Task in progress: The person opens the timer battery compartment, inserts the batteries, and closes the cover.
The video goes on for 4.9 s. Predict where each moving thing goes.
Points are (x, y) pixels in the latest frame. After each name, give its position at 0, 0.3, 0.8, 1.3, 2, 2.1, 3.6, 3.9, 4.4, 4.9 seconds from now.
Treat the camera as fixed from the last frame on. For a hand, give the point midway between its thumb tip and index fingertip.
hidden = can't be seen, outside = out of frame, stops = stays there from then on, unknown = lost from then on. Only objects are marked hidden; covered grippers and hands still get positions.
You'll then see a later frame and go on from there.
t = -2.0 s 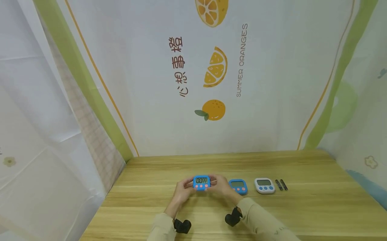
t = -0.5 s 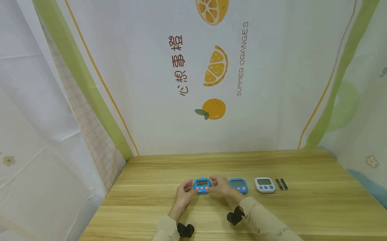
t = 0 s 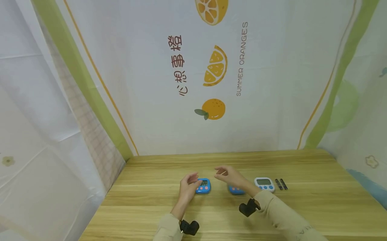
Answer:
blue digital timer: (236, 189) (236, 189) (236, 189) (237, 186) (237, 187) (237, 187) (223, 177) (221, 176) (221, 173) (221, 172)
left hand: (197, 177) (212, 178) (231, 186) (230, 188) (229, 189) (229, 190) (212, 177) (211, 178) (212, 178) (210, 171)
right hand: (212, 172) (223, 169) (236, 175) (238, 183) (238, 187) (238, 188) (227, 178) stops

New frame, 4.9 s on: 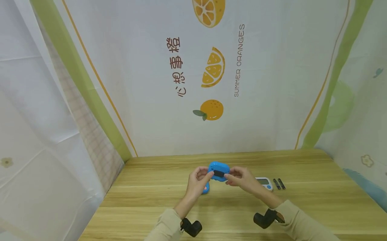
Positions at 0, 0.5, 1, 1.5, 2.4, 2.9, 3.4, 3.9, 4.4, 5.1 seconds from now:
blue battery cover: hidden hidden hidden hidden hidden hidden hidden (229, 176) (229, 178) (238, 175)
right hand: (223, 177) (221, 175) (220, 177) (223, 171) (221, 169) (220, 169) (222, 171) (223, 171) (223, 171) (232, 171)

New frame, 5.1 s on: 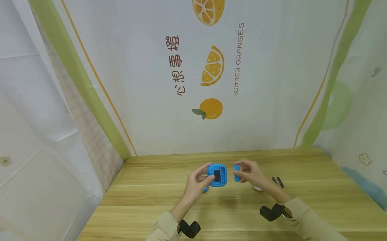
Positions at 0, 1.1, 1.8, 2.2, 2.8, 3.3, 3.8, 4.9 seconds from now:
blue battery cover: (237, 173) (233, 192) stops
right hand: (231, 170) (230, 190) (229, 191) (233, 183) (261, 167) (278, 173) (279, 179) (281, 183)

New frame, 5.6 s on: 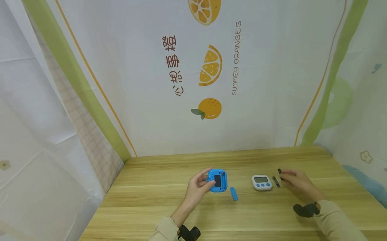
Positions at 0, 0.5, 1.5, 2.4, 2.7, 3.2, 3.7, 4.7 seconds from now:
black battery: (281, 174) (262, 168) (227, 179) (223, 178) stops
right hand: (279, 174) (260, 168) (224, 178) (220, 182) (220, 181) (220, 184) (220, 177) (219, 176)

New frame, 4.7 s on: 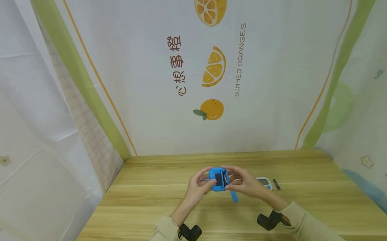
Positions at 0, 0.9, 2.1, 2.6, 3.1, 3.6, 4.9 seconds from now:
blue battery cover: (235, 196) (235, 196) (234, 194) (234, 194) (237, 193) (239, 193) (224, 181)
right hand: (221, 177) (222, 180) (230, 193) (230, 196) (232, 193) (233, 188) (219, 176)

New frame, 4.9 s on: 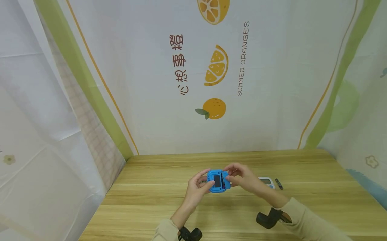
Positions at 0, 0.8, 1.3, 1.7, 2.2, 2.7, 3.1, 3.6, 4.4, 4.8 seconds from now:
blue digital timer: (217, 181) (218, 181) (218, 182) (219, 182) (219, 178) (217, 175) (221, 171) (222, 171) (224, 172) (226, 172)

